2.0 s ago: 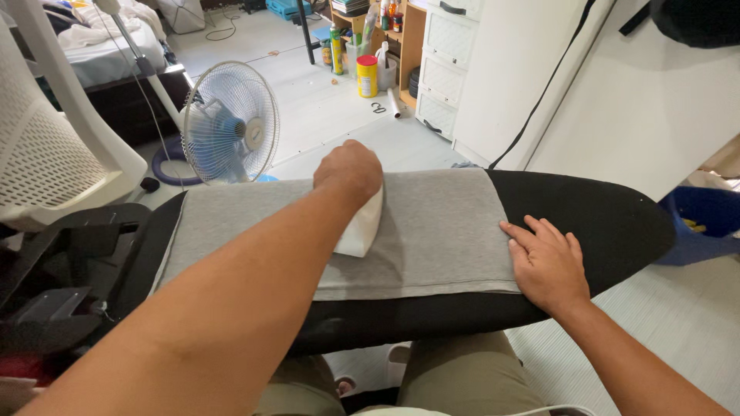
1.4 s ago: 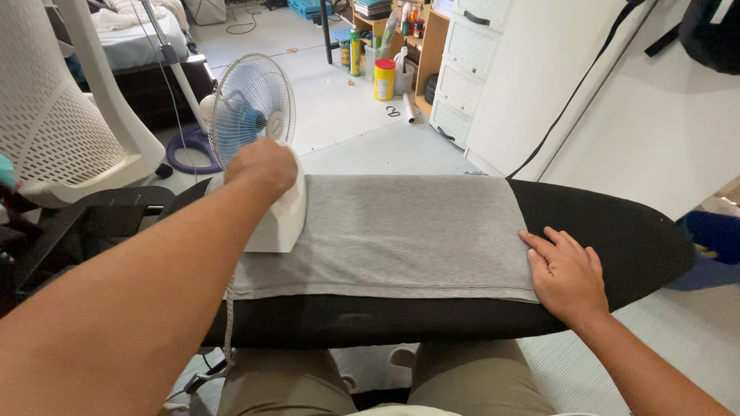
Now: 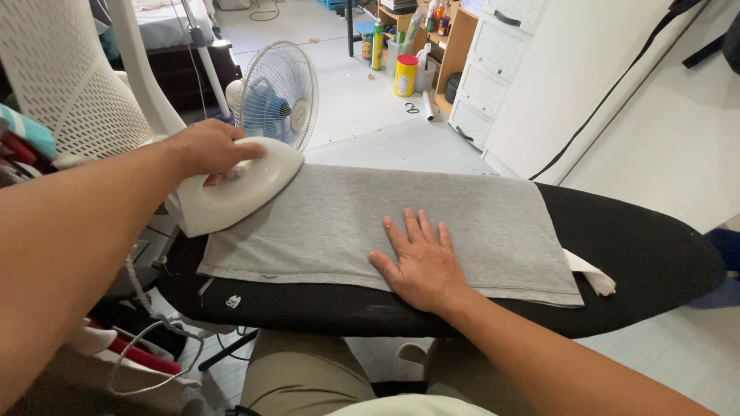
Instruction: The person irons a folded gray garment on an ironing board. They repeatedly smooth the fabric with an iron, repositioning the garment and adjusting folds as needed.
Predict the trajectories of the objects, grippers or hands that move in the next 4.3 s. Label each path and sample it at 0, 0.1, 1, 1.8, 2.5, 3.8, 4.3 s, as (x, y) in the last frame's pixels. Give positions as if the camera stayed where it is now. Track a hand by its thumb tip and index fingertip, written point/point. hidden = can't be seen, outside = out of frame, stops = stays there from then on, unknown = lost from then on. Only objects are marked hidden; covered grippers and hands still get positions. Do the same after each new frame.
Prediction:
white clothes iron: (237, 187) (234, 196) (253, 260) (320, 267) (453, 279) (520, 239) (521, 207)
left hand: (264, 152)/(248, 160) (261, 166)/(249, 170) (287, 243)/(272, 242) (357, 246)/(333, 246) (500, 262)/(473, 240) (554, 192)/(526, 196) (552, 158)/(530, 162)

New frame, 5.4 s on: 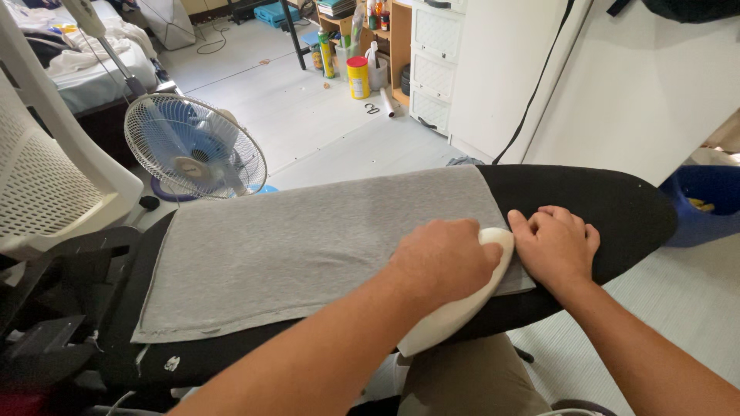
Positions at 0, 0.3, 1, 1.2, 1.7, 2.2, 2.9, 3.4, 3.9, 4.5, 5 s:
white clothes iron: (459, 291) (457, 275) (447, 225) (410, 225) (300, 229) (201, 252) (148, 337) (151, 309) (168, 246) (166, 253) (176, 310)
left hand: (492, 249)/(468, 248) (485, 223)/(461, 224) (460, 183)/(446, 176) (419, 173)/(407, 172) (298, 172)/(286, 177) (192, 201)/(186, 210) (140, 276)/(127, 286) (144, 252)/(131, 262) (155, 194)/(148, 207) (179, 204)/(166, 223) (205, 274)/(196, 280)
right hand: (515, 220)/(527, 241) (507, 227)/(527, 245) (507, 227)/(526, 247) (507, 227)/(525, 246) (506, 227)/(529, 249) (506, 231)/(527, 216) (285, 250)/(306, 208) (286, 263)/(308, 219) (293, 277)/(316, 231) (301, 285)/(323, 238) (455, 239)/(480, 203)

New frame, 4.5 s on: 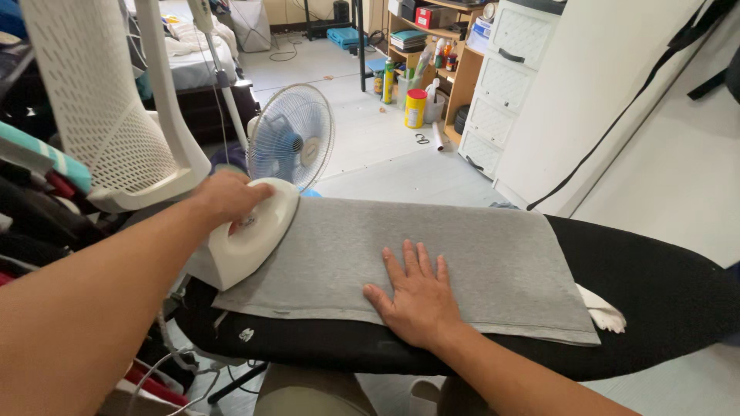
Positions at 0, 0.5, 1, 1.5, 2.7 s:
white clothes iron: (246, 232) (257, 285) (347, 298) (443, 321) (507, 243)
left hand: (271, 191)/(251, 206) (293, 258)/(275, 262) (385, 280)/(362, 276) (489, 311)/(462, 291) (538, 203)/(519, 204)
right hand: (366, 289)/(389, 250) (514, 279)/(542, 250) (550, 292)/(579, 281) (569, 294)/(588, 307) (574, 292)/(586, 300)

